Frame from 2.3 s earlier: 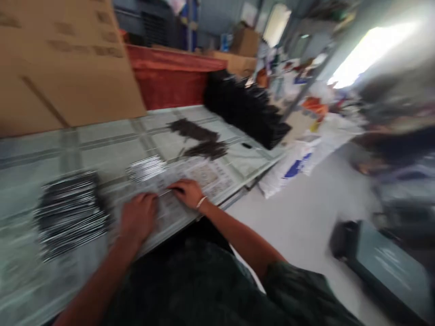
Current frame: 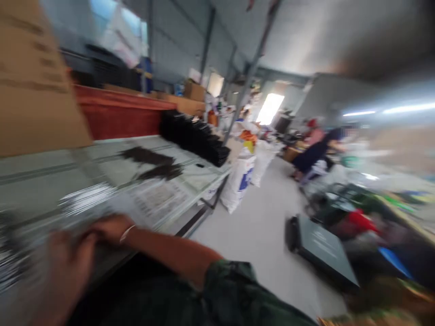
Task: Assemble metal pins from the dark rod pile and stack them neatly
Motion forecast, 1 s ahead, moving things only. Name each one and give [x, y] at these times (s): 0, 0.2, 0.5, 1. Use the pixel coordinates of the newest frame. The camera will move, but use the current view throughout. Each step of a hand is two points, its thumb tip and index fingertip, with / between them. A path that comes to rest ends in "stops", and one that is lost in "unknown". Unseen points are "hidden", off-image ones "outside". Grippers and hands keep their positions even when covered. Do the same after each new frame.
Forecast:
stack of assembled metal pins: [10, 254] [10, 254] [10, 254] outside

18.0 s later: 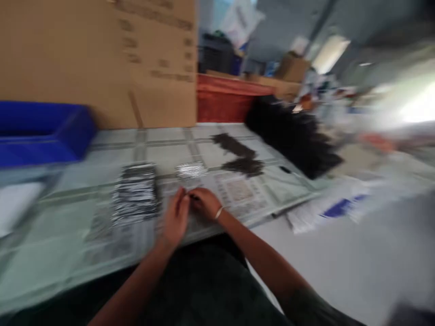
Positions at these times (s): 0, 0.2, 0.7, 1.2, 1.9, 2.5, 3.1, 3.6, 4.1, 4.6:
stack of assembled metal pins: [136, 194] [136, 194] [132, 185] [132, 184] [135, 185] [134, 191] stops
small handful of dark rods: [194, 197] [166, 195] hidden hidden hidden hidden hidden hidden hidden hidden
left hand: [191, 197]/[187, 186] [132, 195]/[121, 181] [93, 198]/[97, 191] [107, 196]/[100, 191] [109, 194]/[101, 185] [117, 193]/[99, 186] [183, 198]/[185, 189] [182, 189]/[183, 188] [188, 198]/[192, 193] [191, 197]/[192, 193]
right hand: [186, 201]/[182, 198] [160, 197]/[157, 197] [119, 211]/[114, 195] [131, 223]/[119, 202] [122, 224]/[120, 200] [186, 192]/[189, 178] [218, 186]/[215, 174] [241, 177]/[236, 174] [233, 175]/[229, 174] [241, 186]/[236, 176]

